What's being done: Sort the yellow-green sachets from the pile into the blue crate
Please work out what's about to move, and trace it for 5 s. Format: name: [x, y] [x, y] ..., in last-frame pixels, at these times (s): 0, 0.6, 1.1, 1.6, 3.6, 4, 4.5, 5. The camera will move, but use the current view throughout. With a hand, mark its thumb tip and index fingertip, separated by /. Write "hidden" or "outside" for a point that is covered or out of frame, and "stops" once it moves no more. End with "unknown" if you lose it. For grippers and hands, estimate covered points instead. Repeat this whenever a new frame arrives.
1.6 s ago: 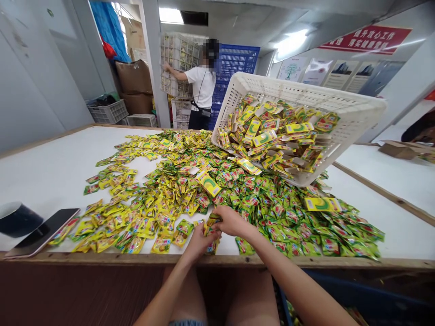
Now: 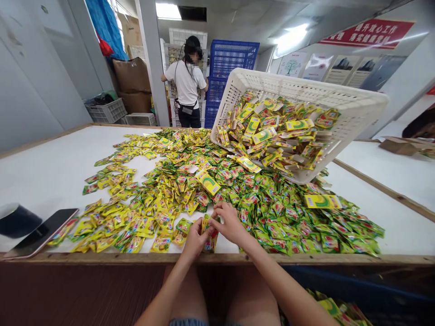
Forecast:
small yellow-green carton: [209, 183] [209, 183] [209, 183] [209, 183] [208, 184] [225, 222] [178, 240] [175, 237]
yellow sachet: hidden hidden hidden hidden [202, 226] [202, 226] [200, 226] [202, 205]
left hand: [214, 227]/[212, 225] [215, 229]/[213, 221] [212, 225]/[204, 214] [206, 226]/[206, 220] [211, 193]/[210, 189] [219, 244]/[222, 241] [181, 228]/[186, 223] [180, 228]/[181, 223]
right hand: [210, 221]/[211, 221] [210, 221]/[211, 227] [214, 224]/[214, 228] [215, 223]/[212, 222] [275, 258]/[270, 249] [219, 231]/[217, 221] [204, 225]/[200, 221] [202, 212]/[200, 205]

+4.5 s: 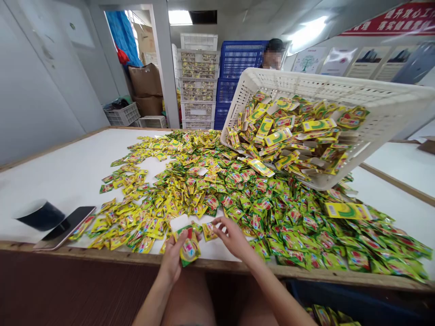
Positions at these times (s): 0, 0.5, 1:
small yellow-green carton: [188, 244] [185, 241] [202, 237]
yellow sachet: [209, 231] [211, 209] [225, 210]
left hand: [191, 232]/[195, 227] [189, 231]/[191, 226] [207, 229]/[208, 225]
right hand: [214, 230]/[210, 225] [211, 215]/[209, 208] [224, 212]/[223, 205]

